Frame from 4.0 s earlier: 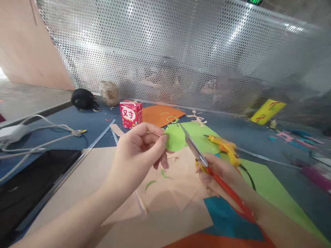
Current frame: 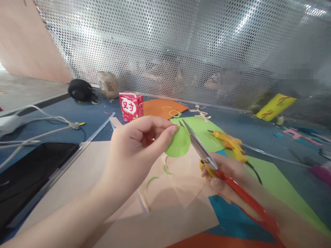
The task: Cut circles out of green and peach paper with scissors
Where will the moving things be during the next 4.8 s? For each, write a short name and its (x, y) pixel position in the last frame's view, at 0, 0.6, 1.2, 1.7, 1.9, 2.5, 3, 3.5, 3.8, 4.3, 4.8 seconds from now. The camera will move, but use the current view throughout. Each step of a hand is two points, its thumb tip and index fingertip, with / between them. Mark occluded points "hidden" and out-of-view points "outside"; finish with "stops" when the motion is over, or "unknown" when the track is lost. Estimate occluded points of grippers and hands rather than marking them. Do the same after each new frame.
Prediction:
red-handled scissors: (217, 172) (217, 172) (217, 173) (218, 171) (219, 171) (217, 171) (217, 171) (218, 171) (218, 171) (218, 171) (212, 164)
green paper circle: (178, 141) (179, 142) (178, 143) (172, 135) (175, 137) (177, 141) (180, 143) (181, 143) (180, 142) (180, 142) (176, 140)
left hand: (177, 129)/(177, 133) (176, 129)/(176, 133) (177, 130)/(177, 135) (171, 123)/(170, 130) (172, 124)/(171, 131) (177, 128)/(175, 132) (179, 129)/(177, 135) (179, 131)/(177, 137) (178, 130)/(176, 136) (175, 130)/(175, 135) (173, 128)/(175, 130)
right hand: (201, 177)/(214, 179) (200, 182)/(217, 182) (203, 178)/(211, 182) (210, 173)/(219, 181) (208, 176)/(215, 180) (204, 179)/(209, 179) (203, 178)/(216, 182) (209, 173)/(210, 177) stops

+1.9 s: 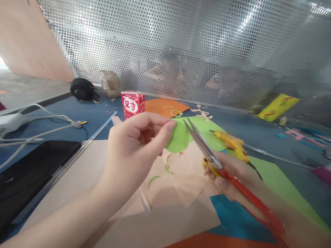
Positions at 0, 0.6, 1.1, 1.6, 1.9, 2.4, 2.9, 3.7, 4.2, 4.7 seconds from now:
red-handled scissors: (221, 171) (219, 171) (219, 172) (221, 171) (220, 171) (220, 171) (214, 164) (206, 156) (203, 125) (189, 135)
green paper circle: (177, 136) (179, 140) (182, 143) (184, 143) (182, 141) (182, 141) (178, 139) (168, 136) (159, 120) (166, 128)
left hand: (174, 123)/(174, 130) (179, 127)/(178, 132) (181, 128)/(179, 134) (181, 130)/(180, 136) (180, 130)/(178, 136) (177, 129)/(177, 135) (175, 128)/(177, 130) (165, 130)/(167, 132) (159, 118)/(158, 115) (164, 123)/(164, 124)

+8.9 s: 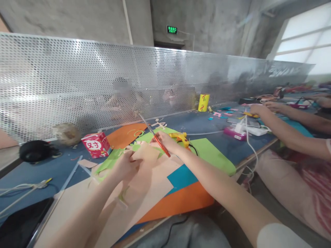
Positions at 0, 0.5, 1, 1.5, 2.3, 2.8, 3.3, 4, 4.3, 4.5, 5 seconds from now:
red-handled scissors: (156, 137) (160, 130) (166, 129) (154, 141) (148, 150) stops
peach paper sheet with a round hole: (146, 158) (137, 144) (137, 129) (106, 144) (106, 147) (111, 148) (108, 146) (101, 141) (106, 143) (107, 144) (104, 139)
right hand: (149, 138)/(148, 136) (152, 130)/(152, 130) (154, 133)/(159, 132) (140, 146)/(151, 143) (134, 156)/(147, 153) (135, 152)/(147, 151) (136, 152)/(147, 151) (136, 154)/(150, 153) stops

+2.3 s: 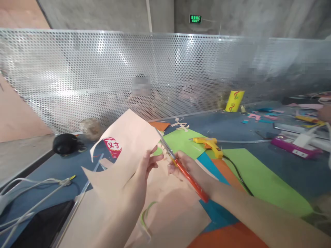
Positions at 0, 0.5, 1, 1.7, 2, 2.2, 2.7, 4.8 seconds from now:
peach paper sheet with a round hole: (127, 152) (131, 153) (129, 151) (122, 145) (127, 147) (128, 147) (125, 143) (117, 154)
left hand: (150, 148)/(155, 148) (150, 151)/(163, 152) (154, 151)/(166, 153) (140, 150)/(152, 158) (148, 151)/(158, 164) (146, 151)/(158, 163) (140, 150)/(153, 160) (143, 149)/(140, 169)
right hand: (159, 169)/(173, 164) (162, 165)/(174, 162) (162, 163)/(173, 161) (162, 165)/(177, 165) (162, 165)/(175, 165) (162, 163)/(173, 164) (162, 164)/(176, 165) (160, 176)/(174, 172)

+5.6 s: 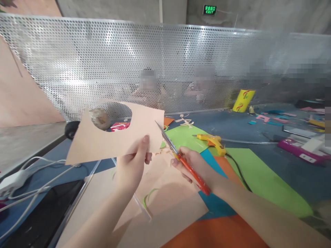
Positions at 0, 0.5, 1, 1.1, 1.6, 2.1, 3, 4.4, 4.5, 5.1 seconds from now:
peach paper sheet with a round hole: (123, 136) (128, 125) (130, 125) (131, 125) (132, 120) (136, 123) (140, 122) (152, 122) (153, 120) (152, 116)
left hand: (146, 137)/(145, 157) (140, 132)/(139, 153) (147, 136)/(147, 149) (147, 135)/(147, 150) (144, 133)/(141, 144) (150, 136)/(147, 148) (149, 138)/(144, 149) (148, 133)/(146, 140) (147, 133)/(145, 140) (138, 126)/(142, 129)

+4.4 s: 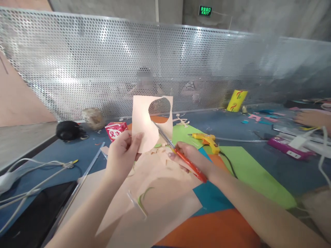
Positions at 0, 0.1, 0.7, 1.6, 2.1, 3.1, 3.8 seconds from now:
peach paper sheet with a round hole: (147, 122) (148, 120) (147, 116) (152, 117) (158, 120) (161, 125) (159, 124)
left hand: (143, 133)/(141, 140) (142, 133)/(140, 139) (133, 125)/(137, 128) (149, 137)/(145, 138) (145, 136)/(141, 144) (150, 138)/(146, 144) (143, 132)/(140, 139)

